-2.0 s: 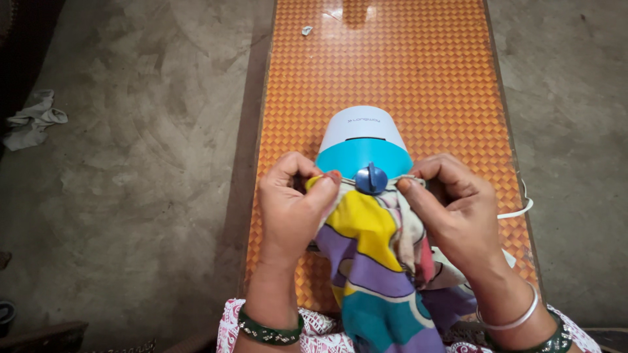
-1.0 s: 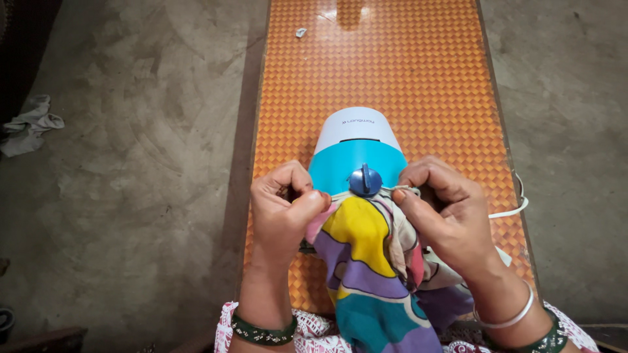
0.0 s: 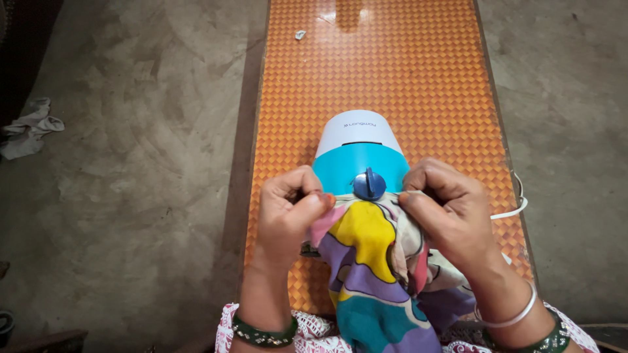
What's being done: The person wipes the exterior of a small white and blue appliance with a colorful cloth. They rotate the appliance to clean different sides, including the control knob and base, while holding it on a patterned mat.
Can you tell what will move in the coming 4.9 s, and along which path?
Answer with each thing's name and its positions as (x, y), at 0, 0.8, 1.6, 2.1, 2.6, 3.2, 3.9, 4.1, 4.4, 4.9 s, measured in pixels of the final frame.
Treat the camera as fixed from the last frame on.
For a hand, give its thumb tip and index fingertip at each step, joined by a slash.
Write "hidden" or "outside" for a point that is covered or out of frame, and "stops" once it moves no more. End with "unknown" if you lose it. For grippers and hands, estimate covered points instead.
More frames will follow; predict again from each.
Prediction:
left hand: (326, 197)/(312, 210) (335, 226)/(325, 232) (351, 219)/(340, 222) (347, 195)/(344, 196) (341, 202)/(334, 201) (332, 203)/(334, 204) (344, 204)/(340, 211) (349, 194)/(338, 202) (349, 189)/(340, 195) (340, 182)/(337, 187)
right hand: (404, 197)/(412, 203) (401, 207)/(408, 201) (411, 202)/(415, 200) (417, 233)/(428, 237) (425, 210)/(415, 198) (411, 214)/(417, 210) (402, 206)/(411, 210) (401, 200)/(410, 207) (413, 197)/(417, 206) (409, 190)/(411, 197)

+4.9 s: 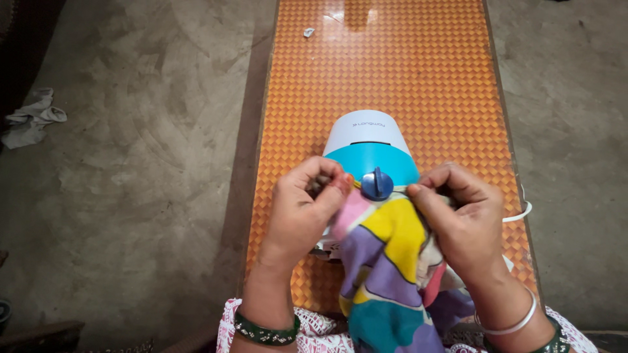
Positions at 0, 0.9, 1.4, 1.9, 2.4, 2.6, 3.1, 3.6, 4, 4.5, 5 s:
right hand: (416, 190)/(419, 196) (409, 189)/(413, 192) (413, 184)/(414, 187) (417, 181)/(420, 185) (421, 180)/(424, 183) (415, 180)/(416, 181) (419, 181)/(423, 185) (412, 184)/(415, 188) (414, 180)/(416, 184) (417, 180)/(419, 183) (411, 185)/(416, 189)

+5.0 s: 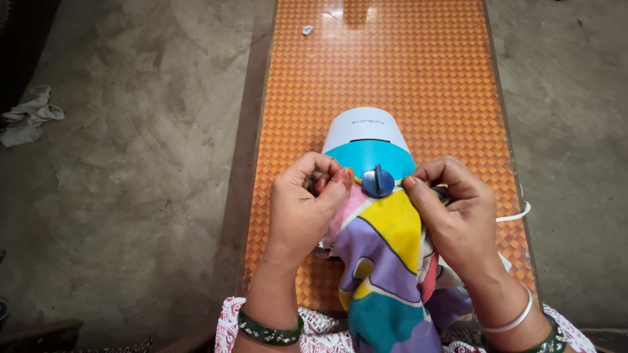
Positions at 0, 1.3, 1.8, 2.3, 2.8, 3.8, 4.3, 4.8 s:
left hand: (349, 177)/(342, 181) (349, 172)/(343, 177) (350, 178)/(342, 182) (358, 184)/(348, 189) (349, 176)/(343, 180) (346, 210)/(341, 211) (336, 217)/(334, 220) (339, 198)/(342, 202)
right hand: (411, 183)/(415, 187) (410, 182)/(415, 187) (415, 180)/(418, 184) (420, 177)/(422, 179) (416, 187)/(417, 187) (418, 205)/(419, 207) (407, 197)/(408, 197) (421, 214)/(422, 215)

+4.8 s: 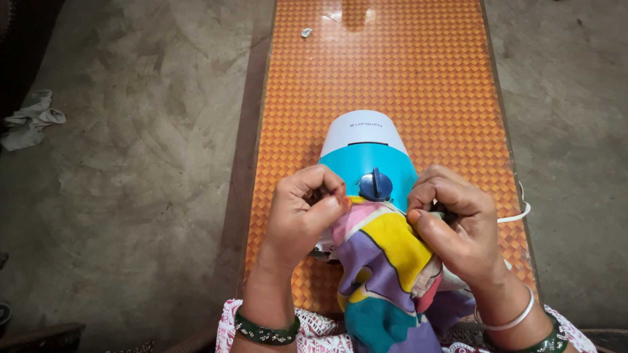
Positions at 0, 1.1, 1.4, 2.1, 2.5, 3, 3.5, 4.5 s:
colorful patterned cloth: (389, 274) (391, 274) (389, 275) (388, 281) (387, 270) (394, 283) (419, 273) (423, 266)
left hand: (336, 200)/(338, 204) (333, 218)/(334, 221) (333, 198)/(331, 203) (332, 224)/(326, 224) (332, 190)/(332, 188) (368, 229)/(359, 233) (382, 225)/(368, 227) (386, 217)/(376, 230)
right hand: (419, 215)/(419, 217) (406, 195)/(410, 196) (410, 210)/(416, 213) (415, 219)/(419, 221) (410, 224)/(410, 212) (416, 238)/(420, 234) (441, 184)/(433, 183) (399, 182)/(399, 188)

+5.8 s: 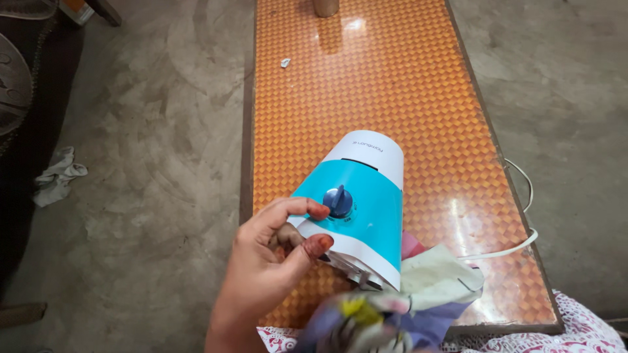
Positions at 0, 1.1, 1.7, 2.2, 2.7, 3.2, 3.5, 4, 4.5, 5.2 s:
white and blue mixer grinder base: (351, 206) (354, 210) (350, 191) (344, 188) stops
colorful patterned cloth: (397, 309) (420, 270) (393, 282) (386, 280) (389, 276) (388, 273) (386, 272) stops
left hand: (329, 238)/(323, 215) (357, 236)/(312, 163) (367, 256)/(355, 239) (330, 214)/(307, 233) (327, 200)/(313, 226) (350, 215)/(318, 226) (333, 209)/(314, 222) (339, 206)/(317, 217) (325, 203)/(304, 216) (323, 200)/(305, 212)
right hand: outside (442, 180)/(437, 186) (399, 205)/(392, 207) (366, 201)/(375, 193) (368, 192)/(379, 188) (372, 176)/(380, 174) (374, 178)/(382, 177) (378, 172)/(388, 176) (374, 173)/(385, 177) (372, 173)/(392, 177)

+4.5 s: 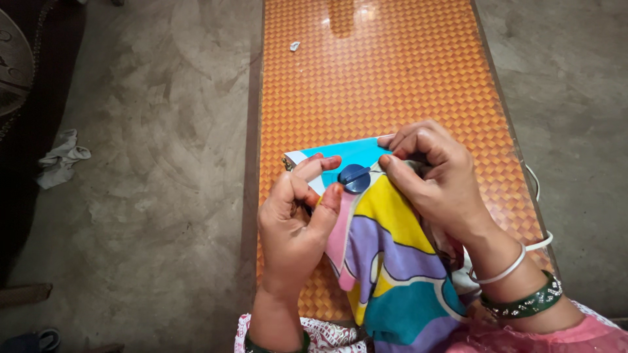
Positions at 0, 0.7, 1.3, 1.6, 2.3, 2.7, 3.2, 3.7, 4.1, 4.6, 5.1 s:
left hand: (337, 190)/(313, 203) (334, 187)/(315, 199) (322, 182)/(307, 202) (335, 185)/(318, 200) (332, 184)/(317, 199) (332, 185)/(317, 200) (320, 181)/(304, 197) (327, 181)/(311, 197) (340, 184)/(325, 201) (327, 181)/(311, 199) (337, 181)/(318, 197)

